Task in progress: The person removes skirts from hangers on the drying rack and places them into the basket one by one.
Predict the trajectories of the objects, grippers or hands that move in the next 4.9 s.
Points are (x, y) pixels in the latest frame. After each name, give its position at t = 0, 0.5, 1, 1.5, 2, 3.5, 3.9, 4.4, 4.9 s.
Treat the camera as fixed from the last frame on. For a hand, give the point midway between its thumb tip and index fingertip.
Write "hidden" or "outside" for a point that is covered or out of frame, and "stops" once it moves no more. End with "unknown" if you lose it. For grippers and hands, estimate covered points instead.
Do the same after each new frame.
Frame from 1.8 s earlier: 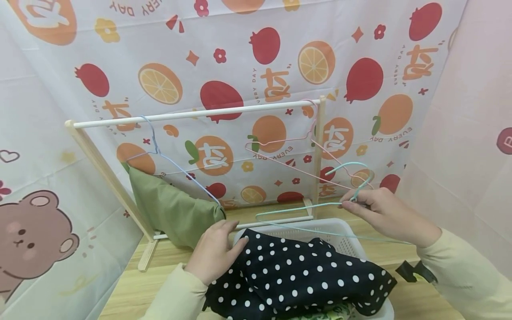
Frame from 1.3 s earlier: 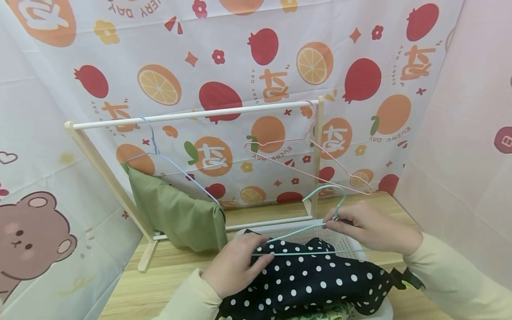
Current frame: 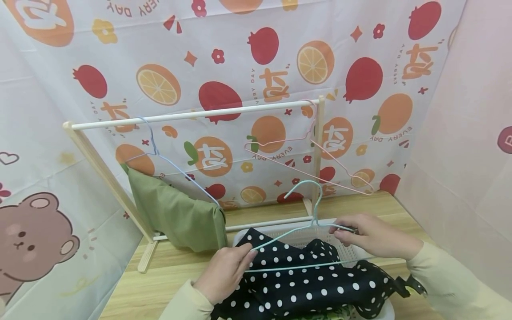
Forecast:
mint green wire hanger: (310, 231) (301, 225) (297, 224) (310, 205) (318, 179) (299, 146) (296, 142) (292, 145) (289, 149)
left hand: (238, 261) (227, 258) (225, 257) (215, 260) (234, 297) (235, 303) stops
right hand: (320, 235) (341, 244) (353, 244) (366, 232) (368, 217) (337, 178) (330, 173) (324, 174) (321, 178)

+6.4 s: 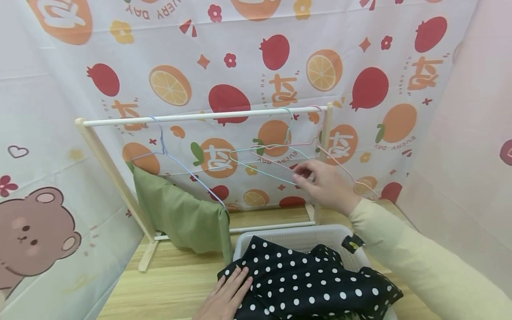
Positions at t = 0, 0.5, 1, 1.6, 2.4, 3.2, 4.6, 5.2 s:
blue wire hanger: (167, 161) (167, 161) (167, 161) (169, 160) (173, 158) (182, 156) (210, 154) (228, 154)
olive green skirt: (180, 212) (180, 212) (180, 212) (183, 210) (188, 207) (198, 204) (224, 199) (241, 198)
right hand: (280, 176) (225, 194) (202, 209) (206, 202) (216, 190) (229, 182) (258, 177) (277, 178)

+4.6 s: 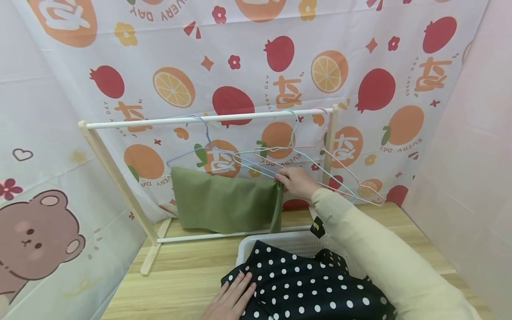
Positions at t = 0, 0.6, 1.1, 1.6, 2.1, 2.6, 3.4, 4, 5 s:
blue wire hanger: (214, 156) (231, 156) (244, 157) (249, 158) (245, 159) (245, 159) (246, 156) (245, 156) (250, 147)
olive green skirt: (227, 202) (244, 201) (255, 202) (259, 204) (250, 207) (250, 207) (249, 206) (248, 205) (246, 200)
right hand: (262, 180) (281, 181) (294, 184) (298, 187) (276, 177) (246, 158) (229, 151) (226, 153) (231, 144)

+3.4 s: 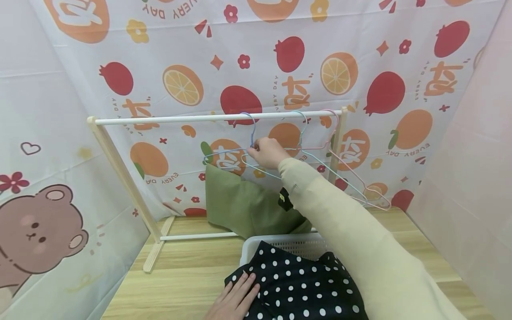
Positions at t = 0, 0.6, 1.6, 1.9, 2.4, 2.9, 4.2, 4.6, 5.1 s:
blue wire hanger: (253, 156) (252, 156) (258, 147) (259, 145) (276, 140) (300, 142) (336, 158) (335, 163) (335, 165)
olive green skirt: (255, 206) (255, 206) (252, 200) (253, 200) (265, 204) (284, 209) (315, 225) stops
left hand: (246, 308) (247, 308) (246, 310) (246, 310) (247, 309) (246, 309) (239, 268) (229, 203) (232, 177)
right hand: (236, 151) (233, 153) (239, 143) (240, 141) (257, 135) (283, 138) (316, 154) (313, 159) (316, 164)

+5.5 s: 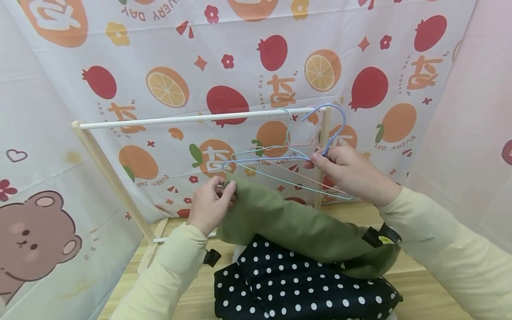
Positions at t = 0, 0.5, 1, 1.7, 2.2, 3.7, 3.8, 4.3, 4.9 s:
blue wire hanger: (315, 164) (315, 166) (314, 167) (314, 169) (315, 170) (307, 180) (306, 181) (302, 189) (305, 190)
olive green skirt: (300, 227) (300, 227) (306, 228) (316, 232) (317, 233) (298, 236) (298, 236) (295, 241) (294, 242)
left hand: (219, 185) (221, 187) (229, 195) (248, 222) (261, 245) (235, 210) (235, 210) (235, 224) (232, 226)
right hand: (296, 163) (297, 165) (298, 166) (306, 176) (301, 176) (287, 180) (286, 182) (284, 190) (285, 190)

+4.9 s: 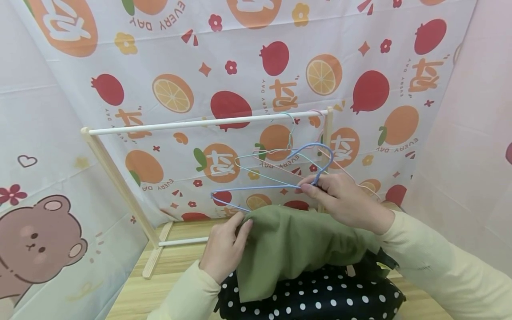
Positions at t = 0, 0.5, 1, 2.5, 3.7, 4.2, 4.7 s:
blue wire hanger: (307, 191) (312, 191) (322, 187) (348, 178) (352, 180) (343, 188) (325, 209)
olive green skirt: (297, 243) (296, 247) (297, 245) (293, 238) (297, 263) (289, 267) (289, 267)
left hand: (235, 227) (229, 225) (222, 228) (202, 242) (255, 244) (239, 240) (231, 230)
right hand: (287, 191) (292, 192) (301, 187) (331, 177) (343, 186) (325, 187) (307, 207)

